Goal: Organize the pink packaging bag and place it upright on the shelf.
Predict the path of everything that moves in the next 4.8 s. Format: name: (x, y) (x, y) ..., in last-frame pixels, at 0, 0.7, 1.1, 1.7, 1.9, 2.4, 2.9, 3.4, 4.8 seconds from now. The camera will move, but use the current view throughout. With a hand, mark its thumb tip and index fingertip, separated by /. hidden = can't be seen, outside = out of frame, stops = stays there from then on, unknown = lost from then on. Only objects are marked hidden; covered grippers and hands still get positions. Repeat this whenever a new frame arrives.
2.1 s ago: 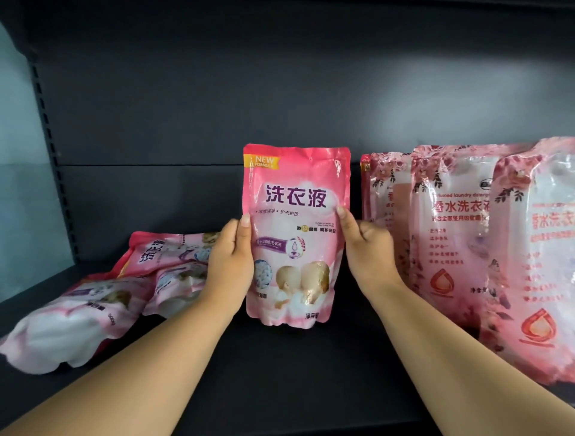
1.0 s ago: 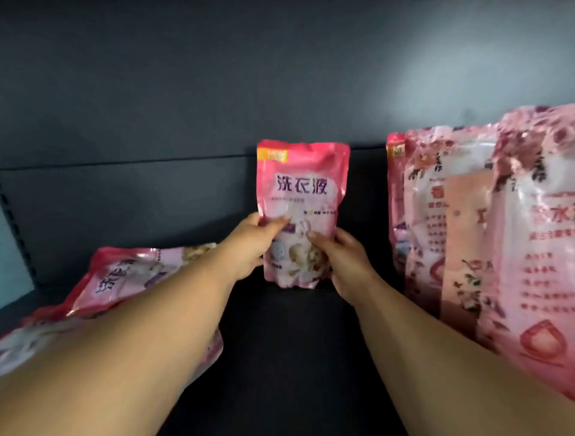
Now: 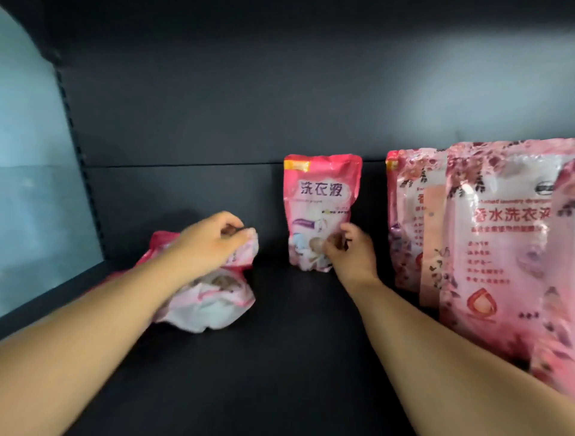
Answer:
pink detergent pouch with baby picture: (207, 298) (207, 306) (143, 408) outside outside outside outside (293, 241) (329, 219)
pink detergent pouch with baby picture: (211, 250) (203, 272) stops
pink detergent pouch with baby picture: (127, 301) (153, 293) (122, 303) (113, 309) stops
left hand: (252, 225)/(245, 224) (98, 308)/(107, 292) (68, 377)/(99, 326) outside outside outside outside (281, 237)/(267, 199) (331, 236)/(314, 229)
right hand: (317, 238)/(330, 230) (169, 313)/(186, 291) outside/(134, 382) outside outside outside outside (294, 238)/(297, 229) (335, 226)/(334, 232)

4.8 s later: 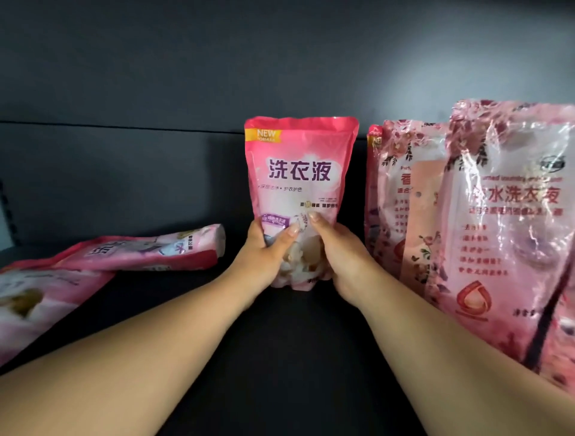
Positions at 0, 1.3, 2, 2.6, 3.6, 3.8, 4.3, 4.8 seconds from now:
pink detergent pouch with baby picture: (298, 202) (252, 199) stops
pink detergent pouch with baby picture: (144, 251) (144, 251) (76, 434) outside (324, 195) (325, 200) (318, 216) (298, 216)
left hand: (300, 221)/(281, 213) (8, 310)/(19, 269) unknown
right hand: (305, 210)/(304, 219) (149, 246)/(165, 248) outside unknown

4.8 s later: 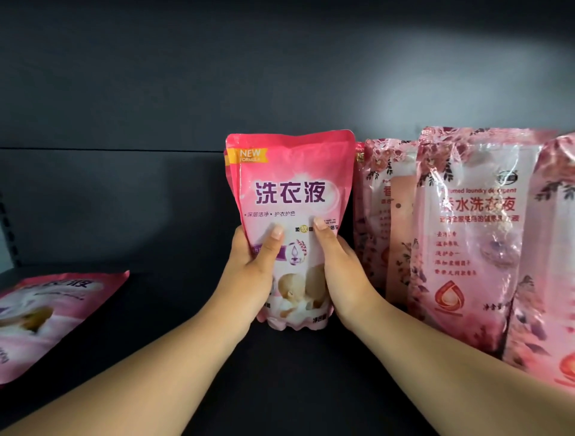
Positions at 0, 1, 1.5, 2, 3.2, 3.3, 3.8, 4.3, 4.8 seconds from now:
pink detergent pouch with baby picture: (47, 319) (47, 319) outside outside hidden hidden (422, 290) (335, 274) (326, 265)
left hand: (286, 227)/(278, 213) (190, 341)/(196, 285) outside outside unknown
right hand: (310, 220)/(304, 225) (299, 279)/(292, 234) outside outside unknown

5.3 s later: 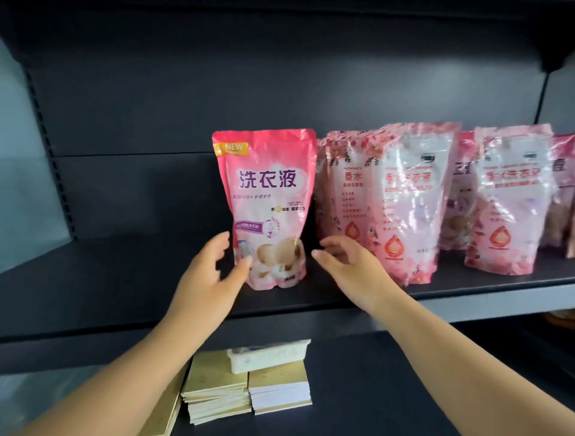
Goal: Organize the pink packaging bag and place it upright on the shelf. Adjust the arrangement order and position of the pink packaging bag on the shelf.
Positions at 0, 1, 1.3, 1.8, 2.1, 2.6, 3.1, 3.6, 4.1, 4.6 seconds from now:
pink detergent pouch with baby picture: hidden (562, 185) (562, 185) (562, 185) (562, 185) (562, 185) outside (574, 187) outside outside
left hand: (249, 254)/(235, 225) outside outside outside outside outside outside outside outside outside
right hand: (313, 246)/(315, 236) outside outside outside outside outside outside outside outside outside

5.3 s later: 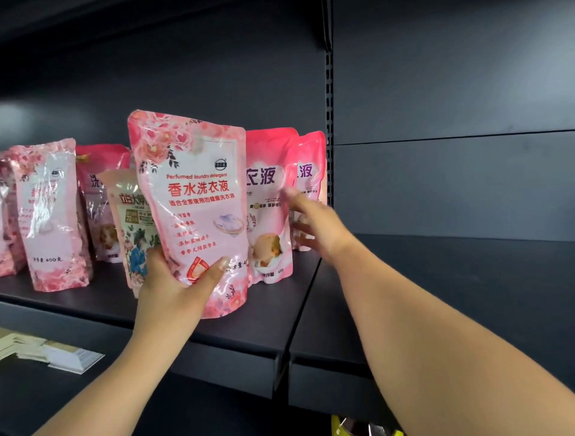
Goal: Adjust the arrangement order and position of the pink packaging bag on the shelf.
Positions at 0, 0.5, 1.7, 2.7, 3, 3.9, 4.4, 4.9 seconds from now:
pale pink floral perfumed detergent pouch: (193, 214) (194, 205) (209, 209) (191, 218) (29, 244) outside outside outside
small peach pouch with illustrated woman: (323, 189) (323, 189) (346, 217) (297, 221) (211, 222) outside outside outside
left hand: (226, 255)/(185, 239) (232, 262)/(188, 236) (229, 265)/(187, 242) (200, 261)/(180, 233) (45, 276)/(47, 248) outside outside outside
right hand: (281, 193)/(276, 211) (326, 206)/(328, 208) (375, 230)/(367, 233) (292, 229)/(292, 230) (196, 229)/(204, 218) outside outside outside

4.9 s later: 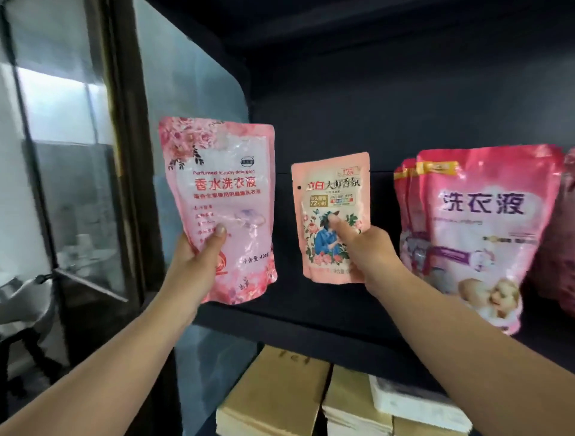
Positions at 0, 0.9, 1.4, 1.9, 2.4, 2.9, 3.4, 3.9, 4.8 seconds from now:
pale pink floral perfumed detergent pouch: (225, 209) (294, 210) (300, 206) (298, 205) (291, 207) (286, 205) (286, 205) hidden hidden
small peach pouch with illustrated woman: (333, 218) (349, 214) (352, 217) (357, 217) (355, 218) (355, 218) (355, 218) (355, 218) hidden
left hand: (223, 221)/(220, 212) (295, 221)/(289, 209) (303, 223)/(288, 210) (301, 226)/(285, 209) (292, 226)/(272, 211) (291, 250)/(297, 255) (540, 420)/(500, 402) unknown
right hand: (326, 214)/(332, 229) (346, 213)/(353, 213) (351, 215)/(358, 215) (351, 223)/(361, 221) (356, 236)/(378, 227) (333, 259)/(347, 263) outside unknown

